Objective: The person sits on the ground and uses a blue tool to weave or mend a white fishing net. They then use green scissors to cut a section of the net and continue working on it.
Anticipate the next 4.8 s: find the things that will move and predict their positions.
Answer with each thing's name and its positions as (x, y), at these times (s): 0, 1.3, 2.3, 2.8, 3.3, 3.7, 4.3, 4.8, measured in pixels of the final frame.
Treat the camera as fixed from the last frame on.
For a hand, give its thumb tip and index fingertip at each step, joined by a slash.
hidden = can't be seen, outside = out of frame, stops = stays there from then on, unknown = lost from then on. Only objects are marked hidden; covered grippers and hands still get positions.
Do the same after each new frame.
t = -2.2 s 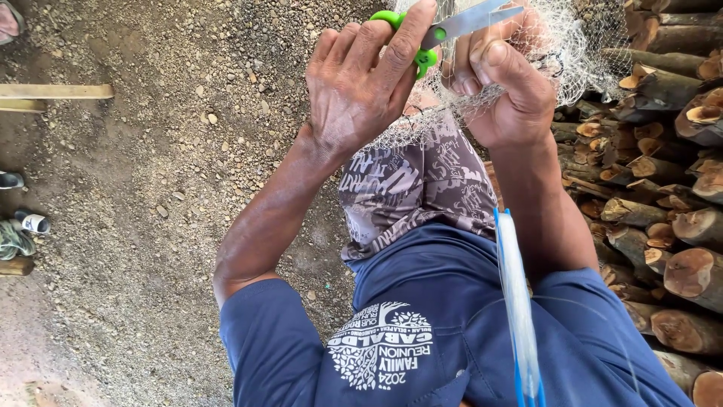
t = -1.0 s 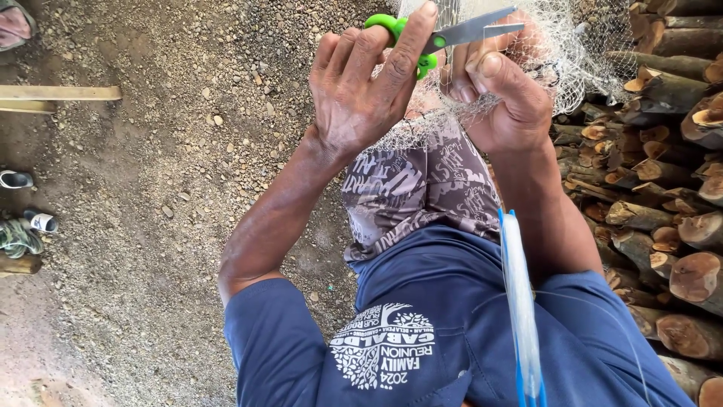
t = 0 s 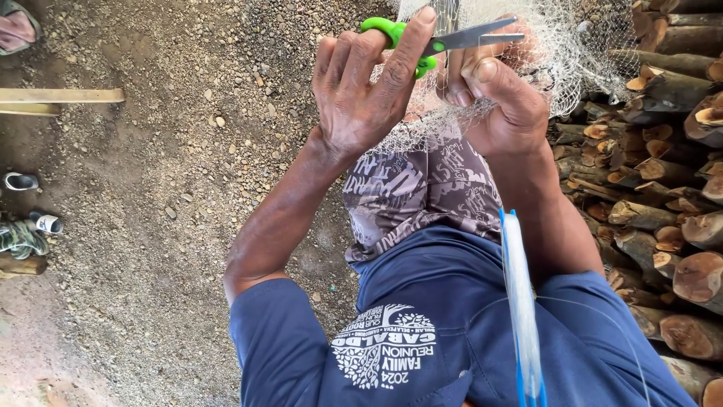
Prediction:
green-handled scissors: (437, 45) (426, 56) (402, 86) (406, 97) (392, 95) (394, 101) (410, 82) (418, 58)
white fishing net: (531, 62) (496, 41) (459, 57) (461, 63) (464, 70) (459, 75) (466, 72) (473, 70)
left hand: (435, 51)/(423, 17) (443, 88)/(435, 17) (428, 113)/(407, 54) (430, 126)/(408, 66) (418, 118)/(401, 65) (419, 126)/(404, 70) (408, 116)/(414, 49) (383, 102)/(426, 46)
right hand: (482, 71)/(480, 96) (488, 13)/(500, 79) outside/(510, 26) outside/(525, 41) outside/(520, 39) outside/(523, 36) outside/(507, 37) (510, 1)/(500, 34)

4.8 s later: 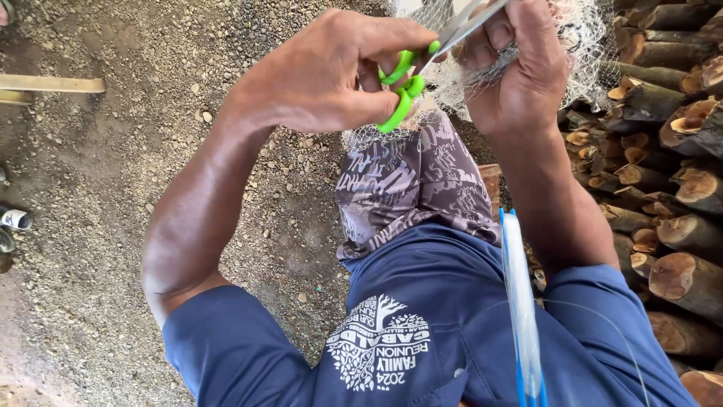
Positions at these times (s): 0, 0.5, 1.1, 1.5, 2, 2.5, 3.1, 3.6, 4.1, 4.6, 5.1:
green-handled scissors: (429, 54) (440, 41) (441, 38) (433, 34) (429, 24) (427, 17) (401, 21) (440, 23) (387, 48) (384, 66) (382, 68)
white fishing net: (480, 70) (486, 64) (485, 68) (481, 71) (465, 73) (462, 72) (459, 68) (484, 54) (464, 46) (447, 60) (445, 66)
left hand: (393, 97)/(437, 44) (390, 80)/(443, 43) (391, 80)/(451, 27) (402, 76)/(437, 9) (408, 45)/outside (408, 33)/outside (401, 37)/outside (460, 41)/outside (418, 81)/(404, 13) (419, 93)/(402, 28) (415, 93)/(400, 29)
right hand: (520, 3)/(507, 36) (520, 3)/(507, 36) (519, 7)/(498, 47) (529, 5)/(502, 56) (524, 11)/(501, 68) (510, 13)/(494, 60) (521, 10)/(499, 29) outside outside outside/(533, 11) outside/(530, 19)

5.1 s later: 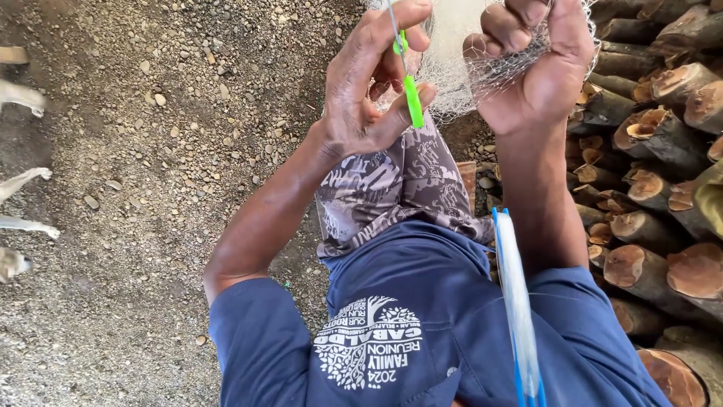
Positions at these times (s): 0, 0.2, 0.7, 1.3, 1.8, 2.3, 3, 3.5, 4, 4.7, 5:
green-handled scissors: (404, 57) (407, 57) (419, 55) (419, 55) (421, 39) (401, 224) (394, 221) stops
white fishing net: (458, 59) (458, 59) (469, 60) (471, 60) (467, 66) (465, 71) (462, 79) (445, 62) (438, 72) (398, 75) (428, 63)
left hand: (429, 86)/(421, 15) (430, 83)/(421, 12) (441, 83)/(436, 13) (440, 80)/(436, 12) (436, 65)/(418, 9) (384, 213)/(384, 211) (485, 62)/(454, 41) (410, 11)/(401, 44) (328, 109)/(349, 90) (329, 154)/(344, 140) (350, 151)/(355, 120)
right hand: outside/(543, 16) outside/(544, 14) outside/(559, 20) (576, 4)/(553, 28) (578, 8)/(561, 24) unknown

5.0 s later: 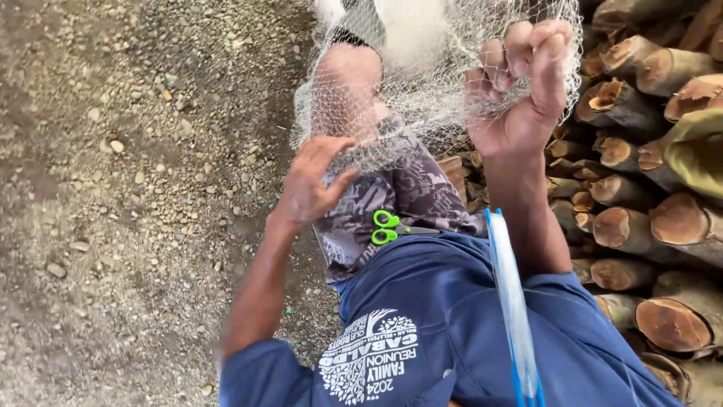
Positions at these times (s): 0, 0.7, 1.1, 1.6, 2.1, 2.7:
white fishing net: (429, 79) (421, 83) (450, 60) (425, 56) (425, 73) (457, 68)
blue netting needle: (513, 305) (501, 285) (346, 205) (458, 318) (416, 200) (464, 41)
left hand: (356, 172)/(353, 141) (490, 307)/(528, 295) (396, 208)/(418, 204) (519, 334)/(557, 317) (465, 210)/(474, 211) (440, 44)/(449, 23)
right hand: (551, 46)/(532, 49) (577, 39)/(561, 45) (550, 127)/(538, 81) (517, 56)/(494, 58) (588, 47)/(554, 58) (611, 56)/(569, 65)

